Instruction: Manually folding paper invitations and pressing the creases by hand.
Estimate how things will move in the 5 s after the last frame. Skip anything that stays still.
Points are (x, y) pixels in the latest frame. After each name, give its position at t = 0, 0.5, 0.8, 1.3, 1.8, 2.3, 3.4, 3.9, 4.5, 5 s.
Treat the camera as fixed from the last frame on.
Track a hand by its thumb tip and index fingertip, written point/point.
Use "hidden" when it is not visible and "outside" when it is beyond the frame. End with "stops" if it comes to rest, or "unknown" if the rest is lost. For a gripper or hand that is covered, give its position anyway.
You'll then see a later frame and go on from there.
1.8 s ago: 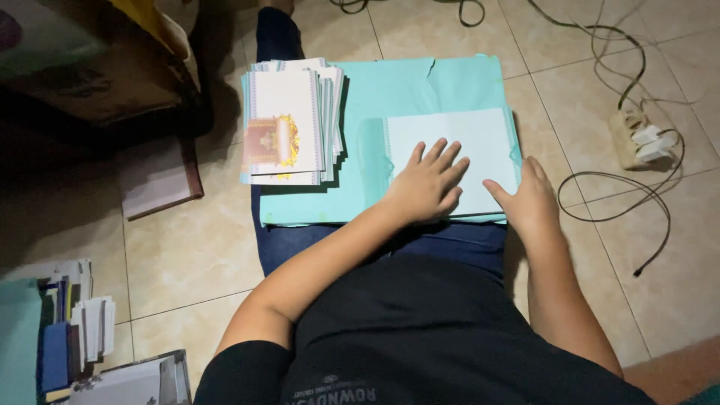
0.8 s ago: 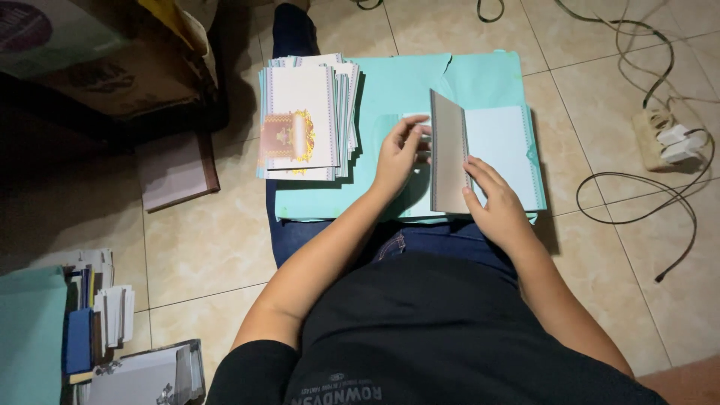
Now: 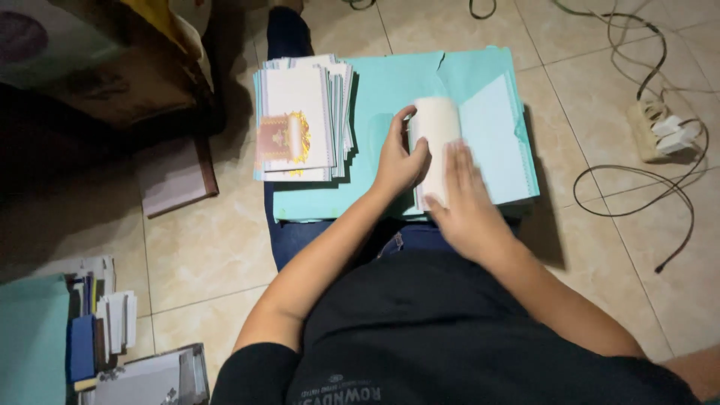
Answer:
left hand: (423, 141)/(413, 107) (452, 140)/(453, 115) (452, 140)/(450, 113) (447, 137)/(447, 109) (444, 131)/(440, 103) (449, 124)/(456, 100) (440, 150)/(437, 118) (439, 151)/(434, 119) (456, 128)/(462, 101) (439, 169)/(442, 138)
right hand: (427, 194)/(448, 144) (464, 184)/(464, 151) (464, 153)/(456, 124) (467, 159)/(462, 133) (468, 193)/(458, 163) (468, 181)/(462, 152) (457, 125)/(449, 101) (463, 163)/(455, 137) (471, 184)/(467, 154) (464, 167)/(466, 148)

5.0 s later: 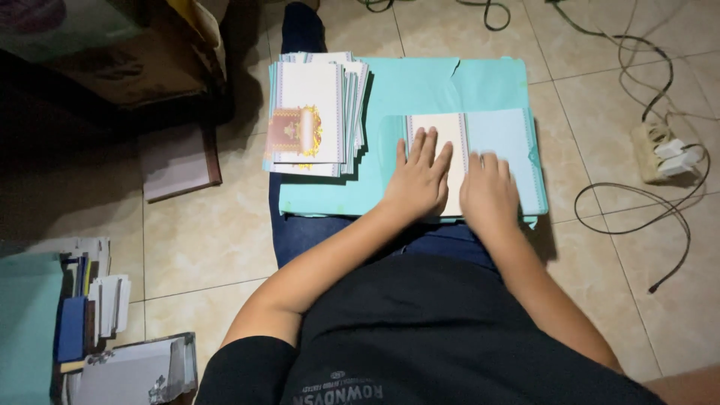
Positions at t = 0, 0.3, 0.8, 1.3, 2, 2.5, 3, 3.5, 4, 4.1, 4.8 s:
cream and teal paper invitation: (435, 164) (441, 165) (480, 144) (435, 172) (424, 171) (425, 170) (422, 171) (426, 169) (425, 171) (425, 170) (434, 167)
left hand: (445, 174)/(450, 143) (441, 170)/(444, 136) (453, 156)/(459, 154) (438, 164)/(444, 124) (438, 164)/(439, 130) (440, 162)/(442, 130) (441, 177)/(442, 144) (450, 152)/(451, 122) (434, 173)/(432, 139) (431, 172)/(431, 138) (448, 179)/(457, 165)
right hand: (470, 173)/(473, 155) (480, 185)/(497, 159) (517, 163)/(615, 132) (470, 188)/(472, 157) (464, 189)/(450, 158) (459, 148)/(451, 120) (458, 157)/(449, 131) (466, 197)/(460, 168) (465, 199)/(460, 169) (451, 214)/(467, 182) (480, 186)/(477, 152)

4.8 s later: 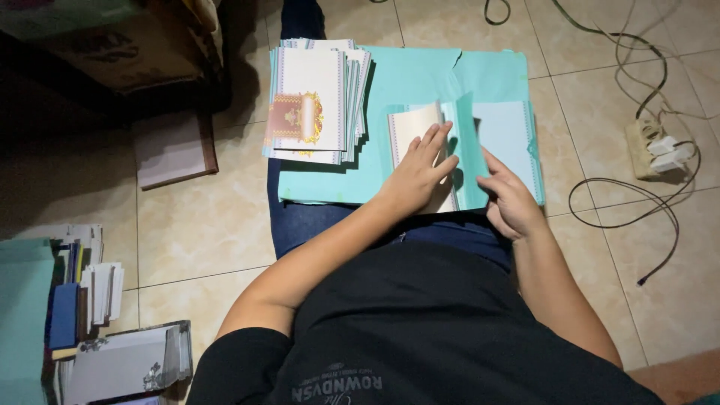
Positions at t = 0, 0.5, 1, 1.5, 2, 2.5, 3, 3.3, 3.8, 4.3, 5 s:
cream and teal paper invitation: (433, 158) (427, 160) (426, 159) (427, 161) (428, 159) (425, 160) (450, 137) (364, 86) (308, 97) (315, 90) (315, 90)
cream and teal paper invitation: (498, 144) (498, 144) (498, 144) (498, 144) (498, 144) (498, 144) (498, 144) (498, 144) (498, 144) (488, 143) (505, 120)
left hand: (447, 170)/(457, 156) (445, 167)/(447, 134) (442, 150)/(446, 122) (448, 158)/(444, 127) (445, 138)/(437, 106) (455, 228)/(446, 150) (418, 143)/(430, 121) (336, 141)/(305, 101) (314, 130)/(293, 101) (482, 171)/(489, 140) (475, 139)/(478, 131)
right hand: (479, 177)/(477, 143) (457, 191)/(451, 164) (456, 147)/(451, 120) (457, 165)/(453, 138) (467, 195)/(460, 164) (455, 151)/(449, 125) (463, 171)/(470, 144) (406, 110)/(422, 58) (493, 154)/(512, 127) (508, 167)/(547, 151) (463, 190)/(500, 137)

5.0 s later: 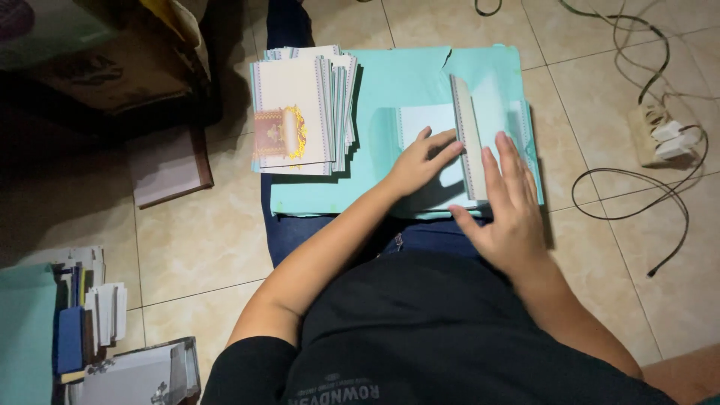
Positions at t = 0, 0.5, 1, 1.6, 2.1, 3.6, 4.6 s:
cream and teal paper invitation: (469, 144) (431, 157) (430, 152) (432, 155) (438, 156) (432, 151) (434, 156)
left hand: (461, 145)/(466, 134) (442, 141)/(436, 99) (448, 145)/(450, 115) (449, 131)/(452, 99) (451, 115)/(448, 83) (458, 145)/(456, 107) (460, 129)/(467, 104)
right hand: (448, 202)/(482, 147) (466, 171)/(460, 141) (464, 144)/(459, 115) (462, 150)/(459, 122) (473, 194)/(468, 161) (473, 172)/(469, 138) (466, 183)/(462, 158)

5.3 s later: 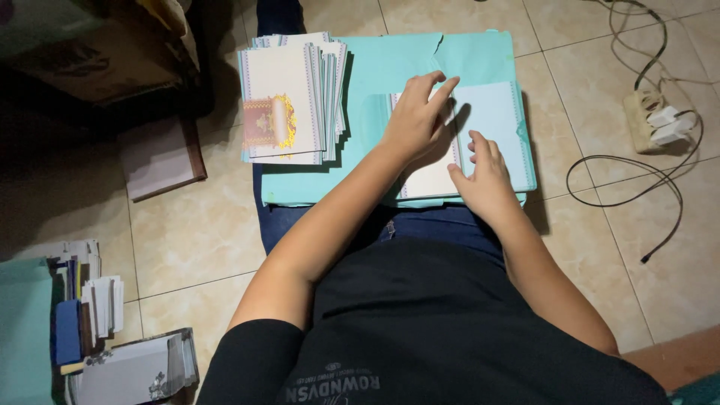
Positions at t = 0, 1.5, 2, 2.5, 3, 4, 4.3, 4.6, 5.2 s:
cream and teal paper invitation: (428, 145) (399, 157) stops
left hand: (453, 105)/(457, 79) (411, 134)/(411, 85) (413, 141)/(411, 108) (413, 148)/(402, 114) (415, 145)/(402, 112) (416, 144)/(409, 109) (418, 131)/(417, 100) (419, 130)/(412, 97) (416, 139)/(411, 105)
right hand: (455, 168)/(474, 134) (431, 187)/(426, 168) (437, 164)/(419, 136) (426, 149)/(406, 118) (437, 168)/(419, 140) (435, 162)/(421, 136) (435, 164)/(426, 134) (437, 162)/(428, 132) (445, 181)/(433, 150)

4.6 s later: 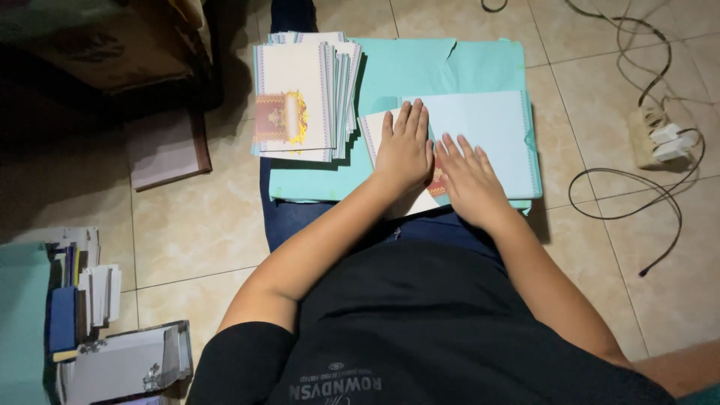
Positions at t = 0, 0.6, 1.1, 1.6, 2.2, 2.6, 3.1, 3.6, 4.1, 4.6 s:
left hand: (430, 142)/(424, 110) (427, 151)/(422, 117) (424, 161)/(419, 149) (421, 161)/(421, 144) (445, 166)/(447, 160) (437, 157)/(440, 145) (427, 158)/(421, 122) (422, 156)/(417, 122) (424, 160)/(416, 124) (424, 159)/(417, 130)
right hand: (446, 175)/(438, 145) (454, 194)/(443, 162) (438, 148)/(429, 121) (435, 202)/(440, 164) (470, 189)/(459, 152) (447, 184)/(433, 169) (450, 190)/(433, 165) (443, 173)/(425, 147) (443, 176)/(428, 149) (437, 174)/(431, 143)

